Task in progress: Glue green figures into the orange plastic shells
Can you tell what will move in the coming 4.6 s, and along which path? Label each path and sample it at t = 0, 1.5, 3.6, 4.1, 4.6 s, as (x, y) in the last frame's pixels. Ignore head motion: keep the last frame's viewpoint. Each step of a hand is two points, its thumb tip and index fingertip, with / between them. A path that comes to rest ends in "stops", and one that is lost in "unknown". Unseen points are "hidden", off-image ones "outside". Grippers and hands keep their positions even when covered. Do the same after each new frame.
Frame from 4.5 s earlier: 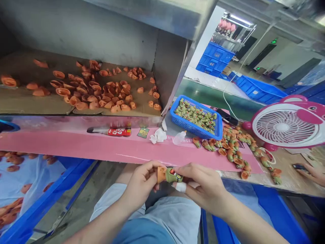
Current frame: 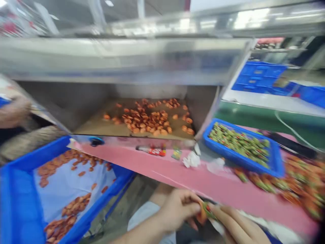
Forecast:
orange plastic shell: (202, 213) (200, 200) (204, 200) (201, 199) (203, 197)
left hand: (207, 211)/(208, 212) (196, 198)/(201, 198) (211, 215)/(206, 193) (207, 212)/(205, 196) (206, 207)/(206, 194)
right hand: (224, 223)/(211, 210) (214, 215)/(213, 207) unknown

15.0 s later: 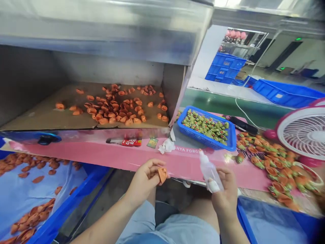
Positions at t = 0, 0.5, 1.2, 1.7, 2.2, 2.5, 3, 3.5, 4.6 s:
clear glue squeeze bottle: (210, 174) (227, 214) (216, 216) (213, 216) (211, 216) (212, 214) (210, 212) (212, 213) (209, 210)
orange plastic shell: (162, 176) (169, 185) (172, 189) stops
left hand: (164, 175)/(166, 165) (171, 182)/(173, 180) (174, 187)/(173, 186) (173, 187)/(173, 185) (171, 186)/(174, 184) (171, 188)/(174, 185) (173, 186)/(175, 184) stops
right hand: (209, 180)/(213, 170) (225, 220)/(224, 198) (210, 222)/(217, 200) (207, 220)/(214, 200) (207, 219)/(212, 201) (208, 219)/(211, 202) (206, 217)/(211, 199) (206, 216)/(212, 197) (205, 214)/(209, 196)

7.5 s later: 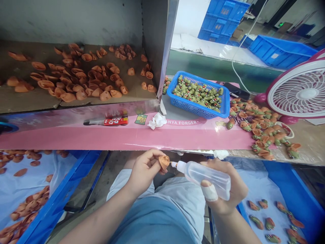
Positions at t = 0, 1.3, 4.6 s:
clear glue squeeze bottle: (206, 179) (203, 178) (177, 118)
orange plastic shell: (164, 162) (164, 163) (143, 154)
left hand: (164, 161)/(166, 158) (165, 161)/(166, 158) (152, 153)/(151, 151)
right hand: (200, 181)/(206, 166) (197, 180)/(203, 165) (211, 106)/(210, 98)

